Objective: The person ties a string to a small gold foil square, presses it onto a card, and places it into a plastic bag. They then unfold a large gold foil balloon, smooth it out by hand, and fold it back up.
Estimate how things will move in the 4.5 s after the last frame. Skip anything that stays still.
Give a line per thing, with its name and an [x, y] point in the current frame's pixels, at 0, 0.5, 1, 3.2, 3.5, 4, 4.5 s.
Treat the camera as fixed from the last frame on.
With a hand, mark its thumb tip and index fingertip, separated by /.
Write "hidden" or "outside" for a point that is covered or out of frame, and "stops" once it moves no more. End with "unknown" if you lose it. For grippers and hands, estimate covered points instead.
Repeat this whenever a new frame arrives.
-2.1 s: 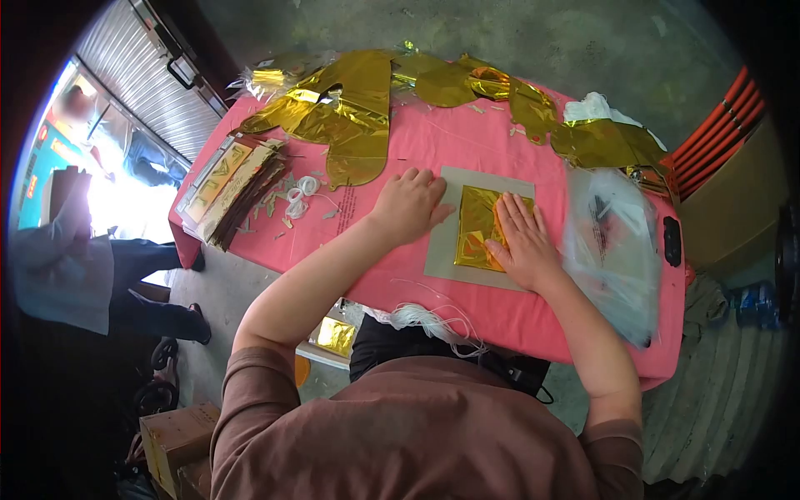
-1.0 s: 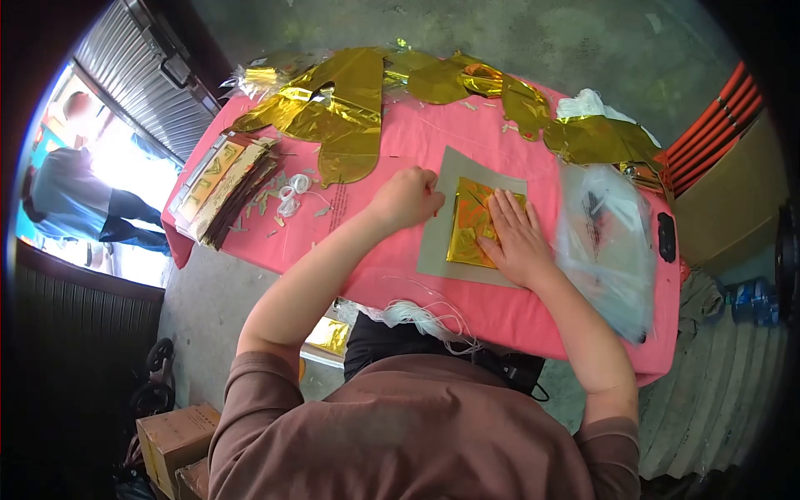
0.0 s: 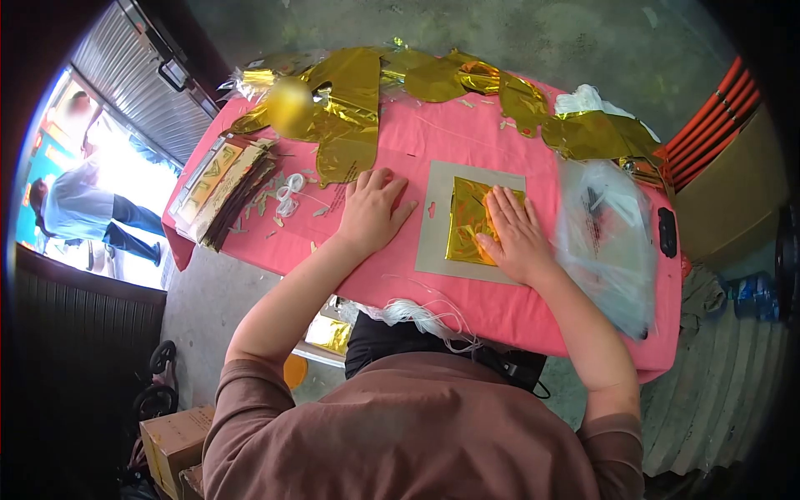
clear plastic bag with warning text: [370, 206] [368, 209] [368, 209] [368, 209] [367, 210] [373, 209] [387, 205]
left hand: [412, 205]/[402, 183] [422, 190]/[409, 181] [427, 180]/[420, 171] [407, 209]/[399, 202] [406, 209]/[399, 201] [421, 205]/[412, 199] [428, 212]/[427, 205]

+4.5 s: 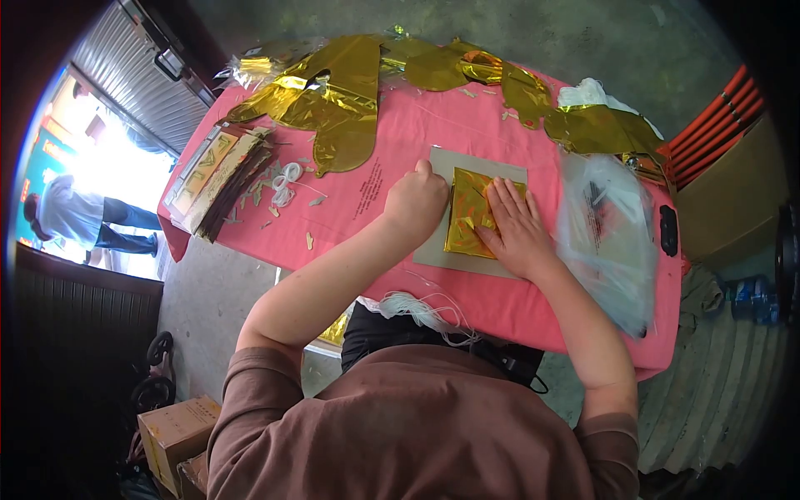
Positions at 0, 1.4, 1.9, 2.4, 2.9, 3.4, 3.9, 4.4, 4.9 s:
white cloth: [585, 95] [585, 95] [592, 93] [638, 75] [635, 87] [590, 105] stops
left hand: [427, 203]/[426, 195] [510, 138]/[509, 129] [577, 96]/[575, 101] [625, 49]/[636, 61] [638, 61]/[644, 67] [608, 60]/[608, 61] [651, 444]/[686, 382] outside/[657, 473] [674, 431]/[706, 438]
right hand: [481, 227]/[494, 184] [474, 238]/[495, 186] stops

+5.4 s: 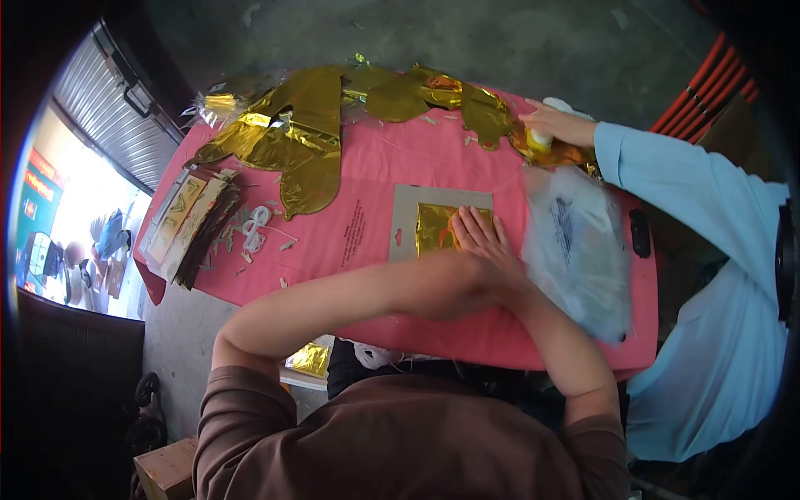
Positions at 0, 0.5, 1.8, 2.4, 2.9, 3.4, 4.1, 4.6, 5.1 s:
bundle of white string: [379, 356] [379, 356] [380, 357] [359, 362] [395, 339] [395, 343] [388, 344] stops
left hand: [483, 302]/[499, 294] [387, 257]/[392, 224] [362, 353]/[367, 342] [297, 393]/[367, 334] [368, 371]/[379, 357] [371, 372]/[379, 366] [537, 381]/[587, 341] [411, 254]/[410, 231] [407, 251]/[400, 220]

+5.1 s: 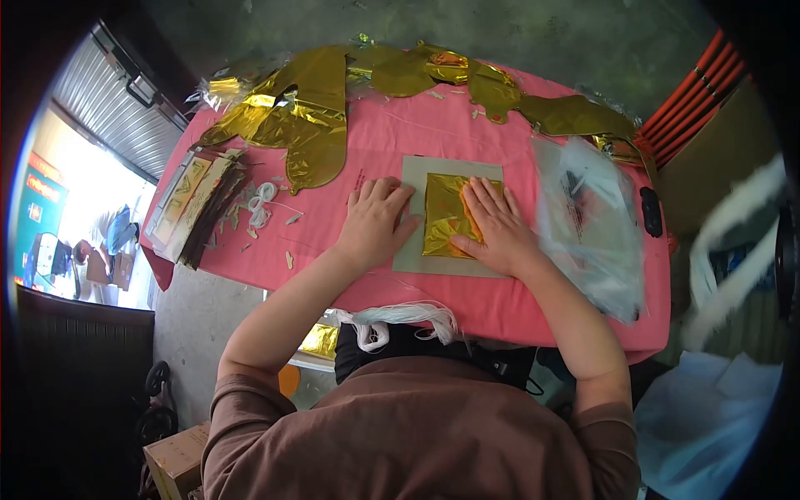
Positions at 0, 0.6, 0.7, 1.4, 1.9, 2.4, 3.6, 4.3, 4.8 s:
folded gold foil square: [462, 216] [462, 216] [462, 216] [462, 216] [462, 216] [461, 218] [463, 218] [452, 231] [452, 231]
clear plastic bag with warning text: [369, 206] [370, 205] [370, 206] [375, 211] [385, 207] [385, 208] [388, 210] [379, 220] [382, 218]
left hand: [415, 221]/[408, 190] [410, 213]/[411, 195] [408, 211]/[410, 193] [418, 213]/[418, 200] [434, 222]/[437, 212] [433, 227]/[432, 212] [441, 223]/[441, 205] [439, 239]/[439, 222] [434, 235]/[439, 220]

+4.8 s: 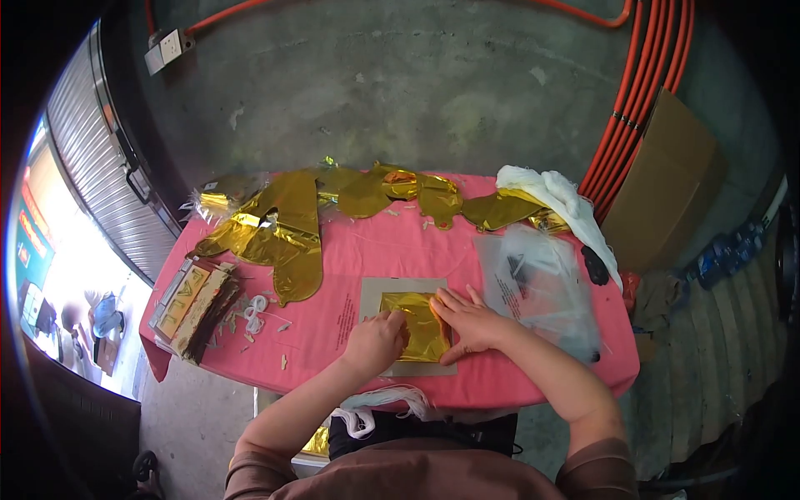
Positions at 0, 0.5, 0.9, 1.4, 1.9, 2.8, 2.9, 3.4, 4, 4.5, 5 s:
folded gold foil square: [414, 327] [414, 327] [413, 326] [414, 325] [409, 323] [387, 322] stops
grey backing card: [406, 326] [406, 326] [405, 325] [406, 324] [400, 321] [379, 319] stops
clear plastic bag with warning text: [356, 322] [359, 324] [363, 323] [365, 323] [365, 321] [377, 319] stops
thin translucent straw: hidden hidden hidden hidden hidden hidden hidden hidden [438, 285] [419, 277] hidden
left hand: [399, 331]/[402, 319] [401, 338]/[398, 317] [404, 346]/[395, 304] [404, 348]/[395, 305] [411, 345]/[403, 302] [410, 344]/[417, 309] [409, 344]/[418, 309] [408, 343]/[417, 307] [406, 345]/[408, 306] [408, 345]/[407, 308] unknown

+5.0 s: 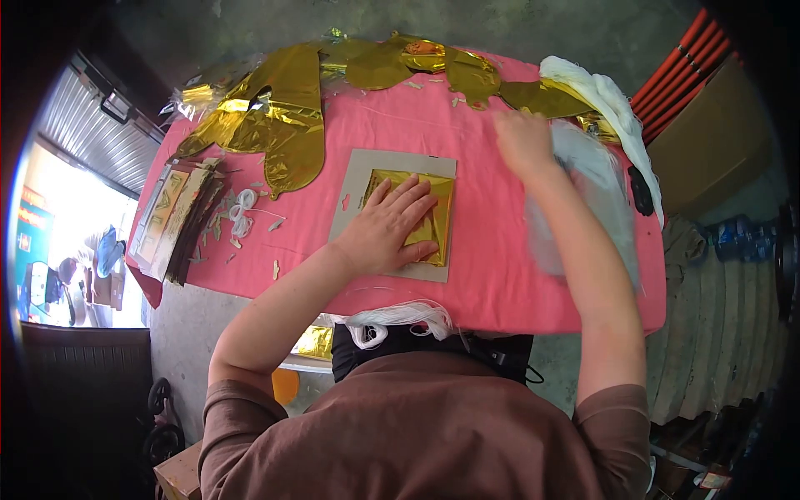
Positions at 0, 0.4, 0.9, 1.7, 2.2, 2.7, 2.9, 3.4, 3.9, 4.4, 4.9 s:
folded gold foil square: [405, 216] [405, 216] [405, 215] [392, 215] [411, 213] [394, 217] [392, 217] [390, 210] stops
right hand: [503, 138]/[504, 136] [452, 243]/[455, 193] [442, 262]/[451, 186] [429, 261]/[440, 176] [472, 214]/[471, 187] [473, 237]/[480, 227] [463, 240]/[472, 229] [446, 245]/[455, 239] [460, 238]/[469, 233] [413, 267]/[412, 252] [456, 278]/[463, 273]

